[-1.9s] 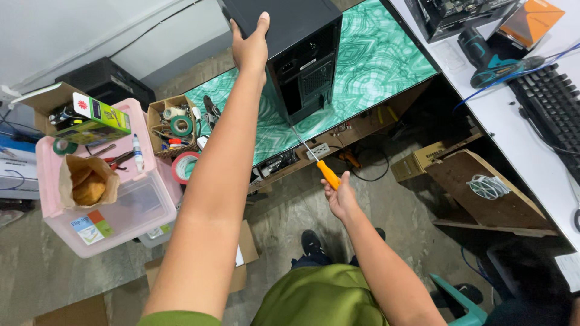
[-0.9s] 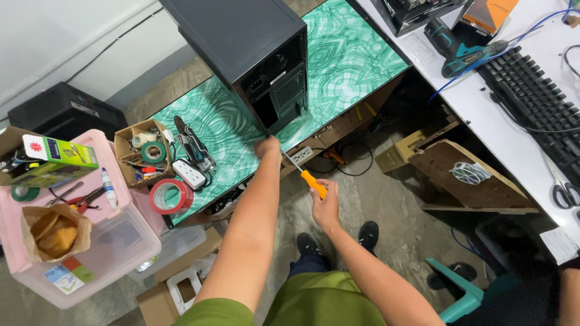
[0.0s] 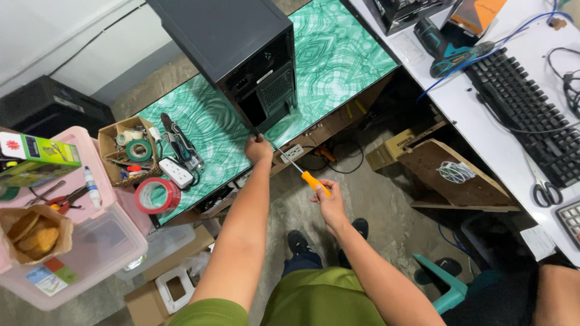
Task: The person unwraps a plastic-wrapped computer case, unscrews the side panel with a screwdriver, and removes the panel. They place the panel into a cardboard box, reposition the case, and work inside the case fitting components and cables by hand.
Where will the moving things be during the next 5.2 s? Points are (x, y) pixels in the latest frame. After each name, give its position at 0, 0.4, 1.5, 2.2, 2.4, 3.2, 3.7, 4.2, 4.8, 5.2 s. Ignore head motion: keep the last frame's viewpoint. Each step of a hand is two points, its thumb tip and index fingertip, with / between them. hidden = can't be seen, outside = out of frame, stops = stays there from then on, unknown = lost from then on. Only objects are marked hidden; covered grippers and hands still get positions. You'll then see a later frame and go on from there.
orange-handled screwdriver: (305, 176) (315, 172) (301, 98) stops
small black case screw: (257, 135) (258, 136) hidden hidden hidden hidden hidden (450, 90) stops
left hand: (261, 128)/(259, 136) (259, 129)/(260, 134) (295, 131)/(296, 128) (367, 94)/(362, 85) (417, 94)/(412, 85) (385, 116)/(380, 109) (373, 110)/(371, 104) (342, 44)/(346, 35) (368, 35)/(374, 28) (400, 68)/(404, 63)
right hand: (318, 186)/(320, 182) (328, 184)/(329, 180) (301, 111)/(306, 95) (357, 75)/(342, 79) (403, 79)/(397, 86) (437, 96)/(436, 94) (448, 92)/(446, 91) (447, 88)/(447, 87) (449, 99)/(446, 100) (453, 96)/(453, 97)

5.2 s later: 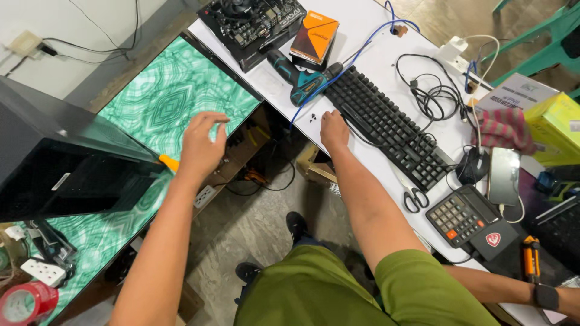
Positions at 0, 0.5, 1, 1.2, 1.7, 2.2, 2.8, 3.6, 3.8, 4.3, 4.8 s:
black vented metal side panel: (82, 122) (82, 122) (89, 116) (92, 113) (99, 108) (85, 116) (83, 105) (100, 127) (112, 112) outside outside
left hand: (225, 125)/(228, 119) (299, 149)/(299, 137) (233, 124)/(231, 103) (145, 128)/(131, 105) (26, 153)/outside (16, 139)/outside (22, 142)/outside (11, 135)/outside (0, 135)/outside (25, 107)/(0, 91) outside
right hand: (322, 116)/(323, 117) (308, 127)/(315, 109) (235, 100)/(227, 84) (139, 102)/(125, 85) (41, 101)/(25, 77) (20, 98)/(21, 92) outside (94, 147)/(67, 114) (99, 112)/(84, 106) outside outside

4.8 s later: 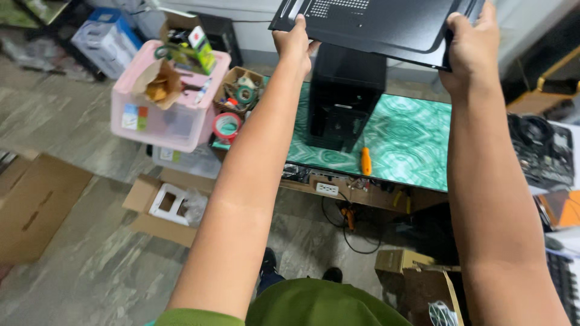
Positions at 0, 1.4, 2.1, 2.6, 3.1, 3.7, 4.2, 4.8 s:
black vented metal side panel: (376, 20) (120, 183) (151, 184) (155, 197) (182, 198) (173, 205) (168, 196) (168, 196)
left hand: (301, 11)/(298, 17) (70, 214)/(67, 215) (184, 214)/(186, 211) (195, 231)/(200, 228) (200, 237)/(203, 236) (206, 230)/(202, 226) (209, 236)/(203, 232) (222, 246)/(214, 239)
right hand: (450, 19)/(461, 0) (156, 142)/(156, 138) (167, 186)/(168, 178) (174, 195)/(177, 189) (195, 197)/(195, 188) (169, 201)/(161, 196) (160, 195)/(160, 199) (163, 200)/(163, 201)

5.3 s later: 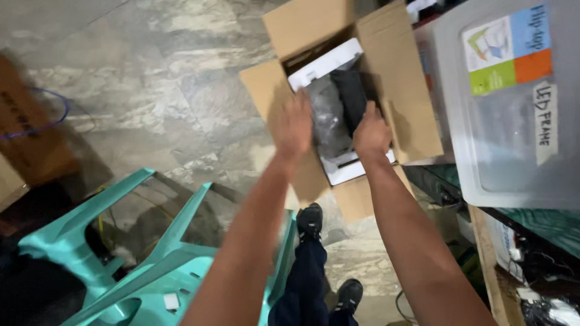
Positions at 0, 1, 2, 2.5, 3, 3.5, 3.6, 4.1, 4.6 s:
black vented metal side panel: (353, 98) (351, 115) (344, 106) (346, 100) (355, 111) (355, 123) (349, 128) (368, 163) (368, 163)
open cardboard box: (337, 107) (334, 123) (332, 129) stops
white foam packing insert: (324, 65) (319, 80) (318, 75) (313, 78) (309, 78) (304, 84) stops
left hand: (304, 110)/(305, 89) (305, 107)/(294, 88) (299, 107)/(295, 72) (282, 107)/(297, 76) (290, 116)/(293, 88) (315, 200)/(312, 177) (309, 206)/(311, 178) (324, 216)/(323, 190) (468, 221)/(503, 176)
right hand: (367, 116)/(374, 93) (358, 127)/(360, 116) (350, 115)/(352, 106) (355, 108)/(360, 104) (364, 117)/(375, 101) (375, 149)/(380, 136) (375, 148)/(376, 137) (382, 185)/(381, 171) (489, 243)/(518, 211)

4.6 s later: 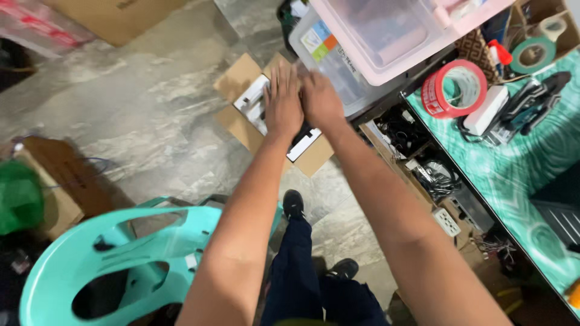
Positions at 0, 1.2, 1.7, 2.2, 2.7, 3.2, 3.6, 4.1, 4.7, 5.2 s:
black-framed glass side panel: hidden hidden outside outside outside outside outside outside (460, 88) (256, 109)
left hand: (297, 91)/(292, 65) outside outside outside outside outside outside outside (499, 9)/outside (225, 77)/(237, 45)
right hand: (302, 92)/(300, 73) outside outside outside outside outside outside outside outside (293, 49)/(277, 32)

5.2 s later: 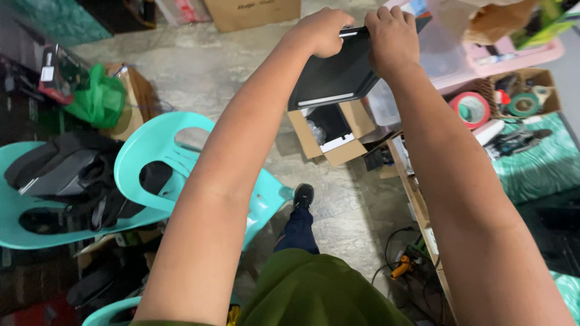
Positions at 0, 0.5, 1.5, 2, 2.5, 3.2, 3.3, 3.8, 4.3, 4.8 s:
black-framed glass side panel: (340, 71) (323, 77) (315, 92) (314, 108) (320, 103) stops
open cardboard box: (328, 125) (328, 125) (328, 125) (328, 125) (320, 98) (321, 102) (321, 103) (320, 98) (321, 96) (317, 105)
left hand: (335, 42)/(348, 29) (318, 66)/(328, 59) (306, 107)/(312, 100) (304, 114)/(308, 107) (296, 95)/(297, 76) (313, 120)/(310, 108) (311, 121)/(310, 110) (292, 125)/(274, 107) (310, 114)/(299, 98) (309, 128)/(304, 113)
right hand: (376, 42)/(373, 28) (348, 75)/(340, 61) (326, 106)/(328, 104) (326, 126)/(326, 121) (349, 156)/(371, 164) (332, 143)/(357, 125) (334, 143)/(356, 121) (335, 141)/(362, 122) (345, 146)/(346, 135) (337, 152)/(336, 136)

